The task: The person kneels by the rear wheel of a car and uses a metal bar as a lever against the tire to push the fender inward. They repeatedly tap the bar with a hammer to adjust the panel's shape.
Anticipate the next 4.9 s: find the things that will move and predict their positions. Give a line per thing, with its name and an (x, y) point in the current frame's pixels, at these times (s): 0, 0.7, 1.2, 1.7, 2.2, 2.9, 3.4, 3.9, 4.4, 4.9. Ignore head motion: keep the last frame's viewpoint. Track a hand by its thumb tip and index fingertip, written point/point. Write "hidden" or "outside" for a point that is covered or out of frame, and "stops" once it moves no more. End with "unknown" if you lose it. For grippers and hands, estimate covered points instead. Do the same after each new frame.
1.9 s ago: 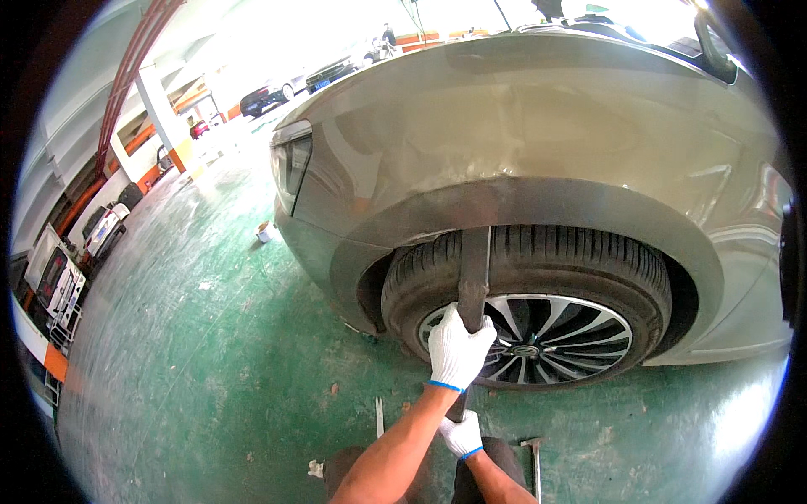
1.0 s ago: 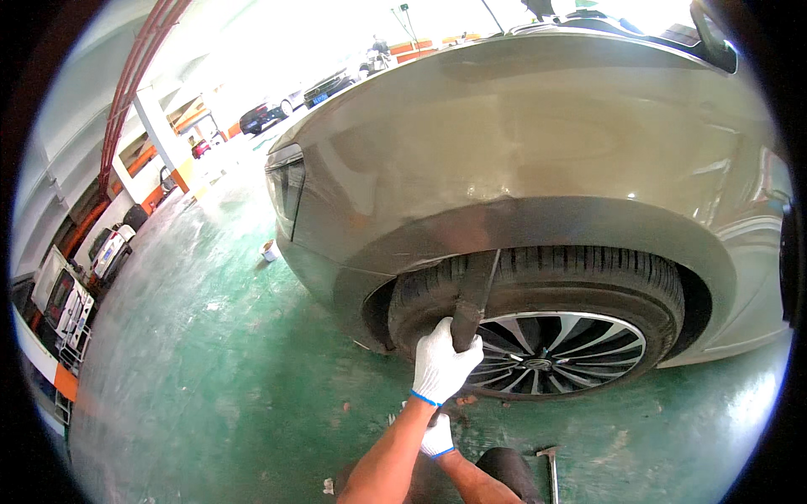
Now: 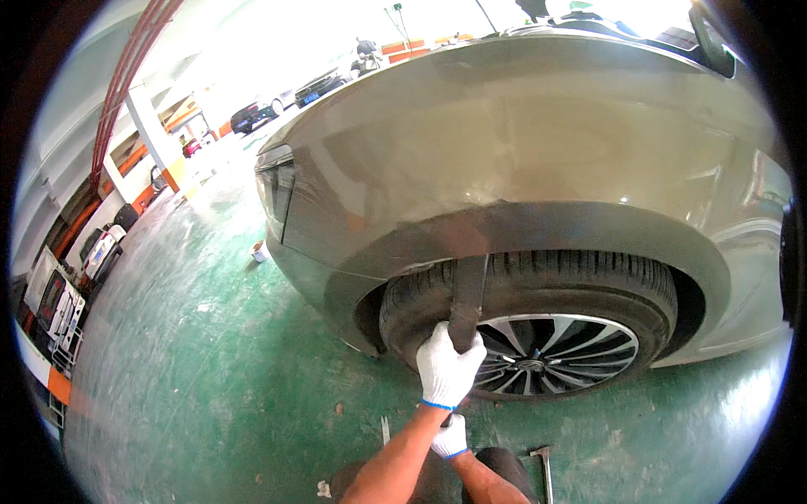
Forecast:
right hand: (420, 420)/(425, 422) (420, 424)/(424, 425) (413, 418)/(417, 419) (411, 422)/(415, 419) (404, 419)/(409, 422) (404, 427)/(405, 424) (403, 419)/(404, 417) stops

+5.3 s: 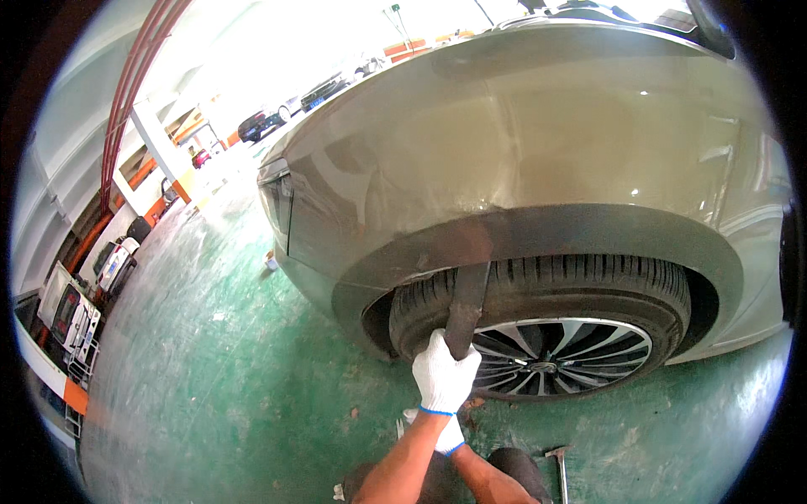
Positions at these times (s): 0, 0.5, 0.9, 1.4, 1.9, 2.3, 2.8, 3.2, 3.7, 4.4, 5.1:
flat dark metal pry bar: (459, 336) (451, 339) (457, 341) (466, 340) (472, 342) (479, 345) stops
hammer with metal handle: (561, 475) (561, 475) (563, 471) (565, 468) (668, 337) (641, 210) (677, 231) (645, 219) (621, 209) (587, 205) (535, 199)
left hand: (470, 345)/(453, 341) (463, 346)/(445, 347) (467, 346)/(448, 347) (472, 346)/(454, 343) (477, 351)/(461, 349) (484, 357)/(466, 351) stops
right hand: (411, 422)/(412, 412) (407, 424)/(410, 409) (515, 426)/(525, 413) (557, 475)/(568, 471) (638, 359)/(637, 364) (588, 250)/(610, 222) (608, 260)/(611, 213) (610, 255)/(618, 211) (595, 252)/(601, 207) (566, 240)/(577, 201) (527, 228)/(547, 196)

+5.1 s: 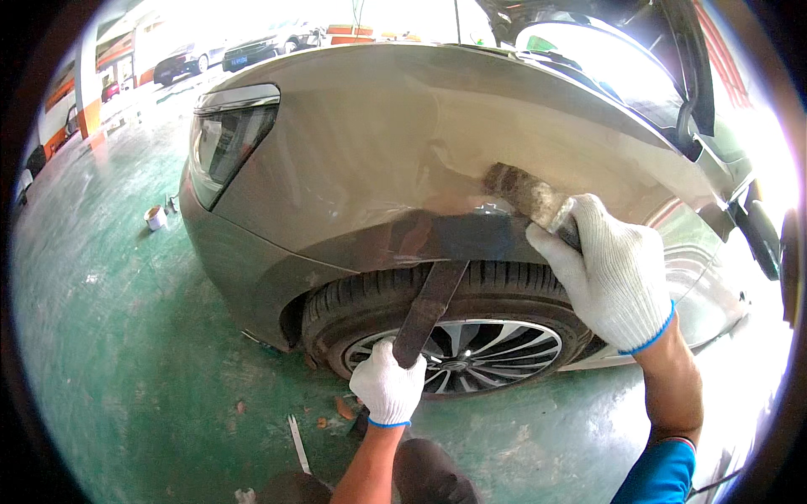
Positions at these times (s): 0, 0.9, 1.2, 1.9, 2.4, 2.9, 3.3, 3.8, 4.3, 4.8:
flat dark metal pry bar: (411, 341) (413, 342) (413, 341) (418, 342) (416, 341) (405, 336) (406, 338) (437, 332) (451, 337) (457, 341)
hammer with metal handle: (559, 218) (586, 236) (590, 237) (558, 238) (568, 275) (467, 464) hidden hidden hidden hidden
left hand: (415, 352)/(400, 348) (417, 351)/(399, 348) (418, 350)/(398, 349) (423, 352)/(402, 350) (420, 350)/(403, 348) (430, 345)/(394, 341) (432, 351)/(407, 348) (452, 353)/(441, 353) (466, 353)/(453, 353) (474, 357)/(460, 362)
right hand: (547, 240)/(570, 218) (564, 256)/(590, 240) (566, 253)/(586, 239) (550, 256)/(567, 234) (565, 297)/(579, 276) (453, 475)/(457, 473) (419, 434)/(423, 414) (375, 431)/(378, 430) (395, 435)/(397, 432) (405, 435)/(408, 433)

